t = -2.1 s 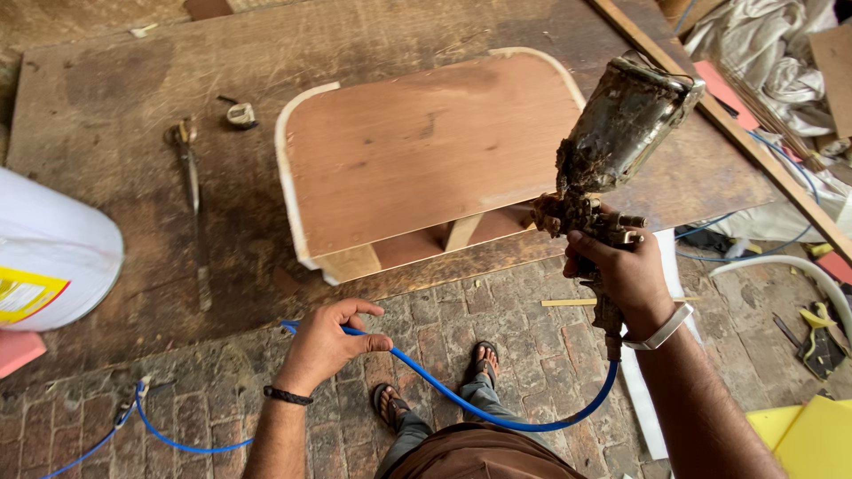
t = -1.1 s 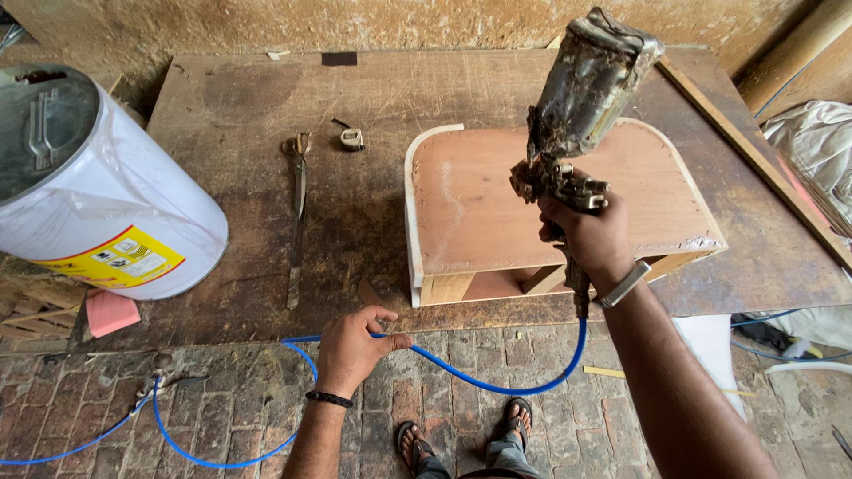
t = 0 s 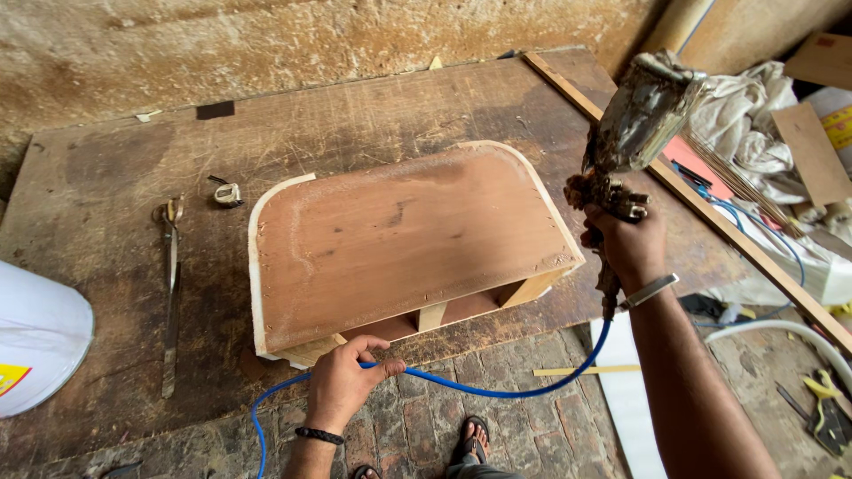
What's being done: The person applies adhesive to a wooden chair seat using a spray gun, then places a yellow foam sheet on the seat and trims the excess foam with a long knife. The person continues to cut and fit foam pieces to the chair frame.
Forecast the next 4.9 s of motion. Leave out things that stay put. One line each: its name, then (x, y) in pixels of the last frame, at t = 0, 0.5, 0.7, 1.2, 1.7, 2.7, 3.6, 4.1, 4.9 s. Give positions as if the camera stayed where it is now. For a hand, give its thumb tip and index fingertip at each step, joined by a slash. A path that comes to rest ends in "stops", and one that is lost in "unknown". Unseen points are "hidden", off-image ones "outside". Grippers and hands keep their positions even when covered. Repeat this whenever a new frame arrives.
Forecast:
metal spray gun with cup: (622, 162) (576, 224) (519, 218) (466, 217) (492, 239) (597, 209) (597, 224) (467, 244) (141, 361)
blue air hose: (479, 391) (442, 447) (406, 470) (362, 477) outside (429, 448) (415, 452) outside outside
left hand: (403, 367)/(382, 351) (374, 385)/(364, 354) (346, 400)/(335, 367) (306, 418)/(294, 383) (317, 425)/(315, 383) (354, 406)/(347, 377) (336, 411)/(331, 379) (251, 418)/(251, 389) (159, 444)/(163, 429)
right hand: (591, 209)/(593, 206) (555, 285)/(559, 279) (496, 275)/(499, 257) (449, 277)/(454, 260) (479, 302)/(484, 276) (561, 254)/(567, 247) (563, 270)/(573, 266) (450, 288)/(457, 275) (137, 456)/(179, 369)

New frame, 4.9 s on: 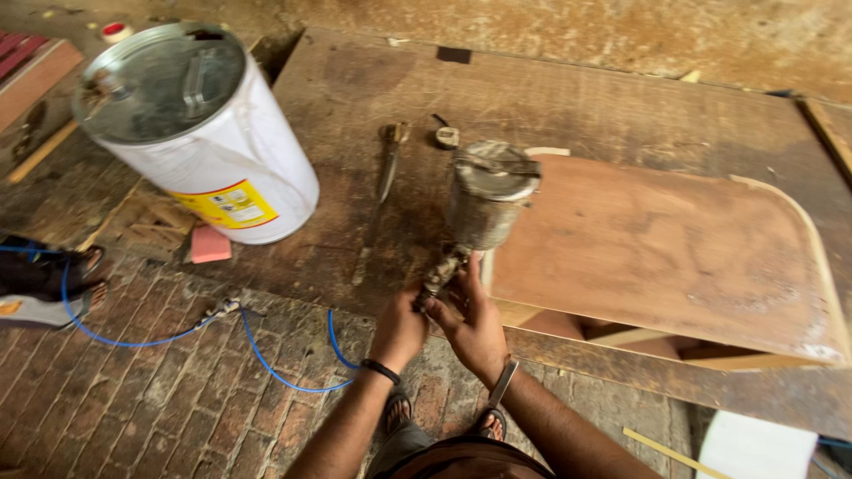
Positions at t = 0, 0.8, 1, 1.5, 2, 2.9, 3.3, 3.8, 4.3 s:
metal spray gun with cup: (469, 233) (345, 229) (346, 226) (367, 191) stops
blue air hose: (335, 349) (358, 381) (355, 384) (289, 283) stops
left hand: (429, 301)/(433, 291) (325, 272)/(324, 269) (324, 276)/(316, 262) (442, 317)/(446, 290) outside outside outside outside outside
right hand: (433, 305)/(480, 252) (384, 326)/(394, 316) (383, 331)/(394, 321) (453, 397)/(469, 389) outside outside outside outside outside

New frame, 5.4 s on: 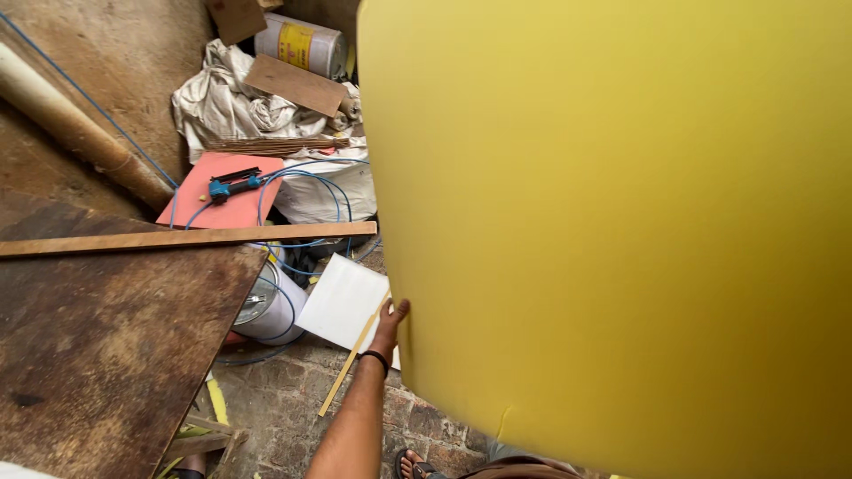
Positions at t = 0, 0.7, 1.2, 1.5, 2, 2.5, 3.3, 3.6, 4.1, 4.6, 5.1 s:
large yellow foam sheet: (619, 233) (295, 224) outside outside outside outside outside outside outside outside outside
left hand: (409, 302)/(395, 300) (117, 393)/(76, 415) outside unknown
right hand: (673, 177)/(671, 161) (319, 248)/(312, 237) outside/(106, 473) outside outside outside outside outside outside outside outside

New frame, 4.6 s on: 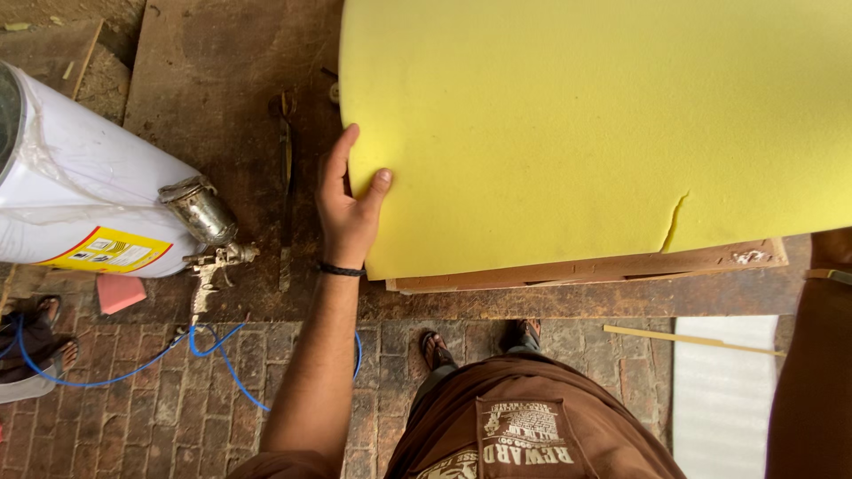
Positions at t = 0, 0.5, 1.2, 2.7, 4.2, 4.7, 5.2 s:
large yellow foam sheet: (599, 133) (599, 133) (596, 122) (647, 123) (704, 186) (690, 185) (740, 139)
left hand: (390, 169)/(357, 126) (407, 178)/(378, 141) (417, 150)/(375, 108) (371, 175)/(348, 146) (699, 267)/(684, 181) (774, 236)/(760, 174) (610, 159)/(587, 106)
right hand: (790, 175)/(795, 158) (788, 183)/(793, 165) (816, 177)/(826, 149) (797, 200)/(812, 167) outside outside (704, 179)/(715, 126)

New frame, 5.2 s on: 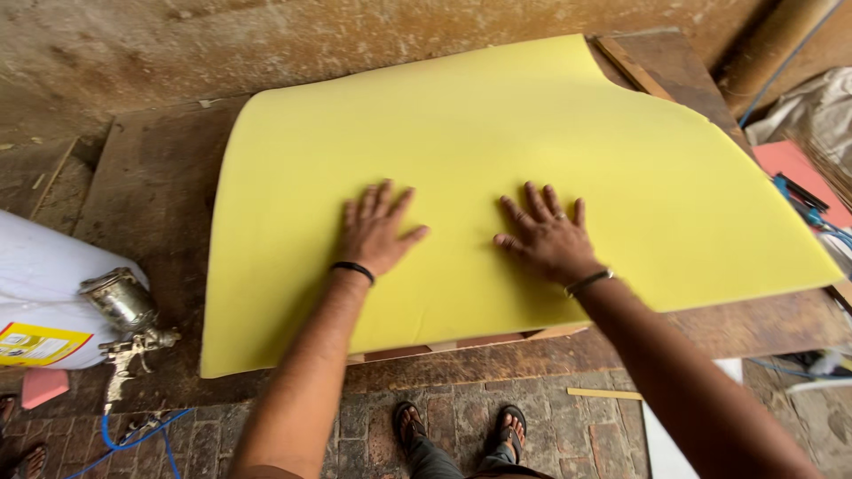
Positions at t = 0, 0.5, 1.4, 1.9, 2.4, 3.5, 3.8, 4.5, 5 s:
large yellow foam sheet: (493, 206) (451, 176) (365, 190) (365, 190) (365, 190) (438, 154) (436, 158) (478, 188) (491, 206)
long flat knife blade: (171, 309) (171, 309) (171, 309) (213, 312) (82, 175) (286, 106) (347, 89) (450, 82) (590, 78)
left hand: (424, 229)/(405, 188) (341, 170)/(313, 142) (332, 199)/(326, 173) (225, 354)/(212, 348) (216, 253)/(218, 250) (259, 114)/(244, 121) (236, 98)/(238, 111) (377, 82)/(315, 99) (371, 93)/(315, 110)
right hand: (494, 239)/(503, 195) (486, 138)/(504, 106) (363, 223)/(383, 176) (339, 229)/(358, 184) (223, 242)/(230, 226) (375, 102)/(364, 99) (437, 84)/(411, 80) (511, 94)/(489, 92) (648, 87)/(623, 81)

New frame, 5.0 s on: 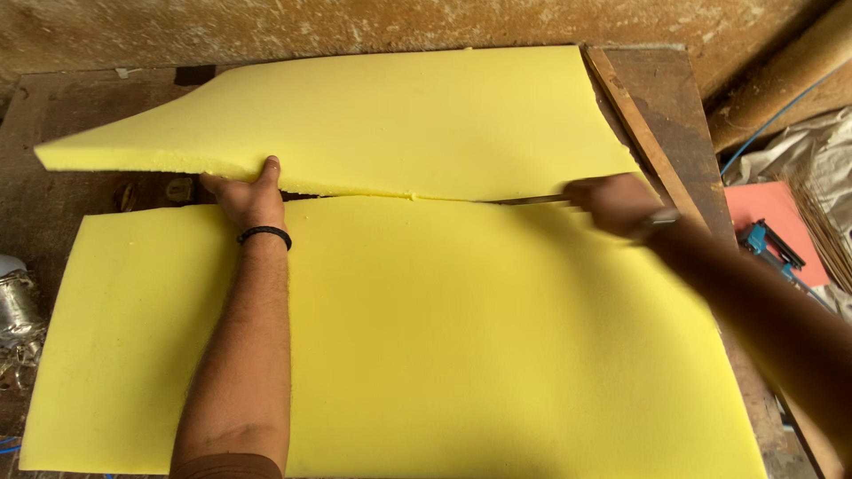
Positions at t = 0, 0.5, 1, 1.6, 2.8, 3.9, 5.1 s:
large yellow foam sheet: (399, 306) (413, 308) (418, 311) (408, 323) (345, 373) (297, 431) (182, 457)
long flat knife blade: (519, 201) (650, 212) (707, 229) (695, 236) (771, 424) outside outside
yellow foam offcut: (386, 126) (401, 127) (410, 124) (403, 129) (370, 149) stops
left hand: (273, 159)/(201, 168) (284, 167)/(206, 176) (291, 161)/(213, 171) (297, 176)/(232, 182) (300, 266)/(273, 216) outside/(312, 433) outside/(422, 442)
right hand: (590, 210)/(567, 194) (705, 222)/(676, 204) (793, 239)/(769, 212) (730, 245)/(710, 231) outside outside/(511, 470) outside

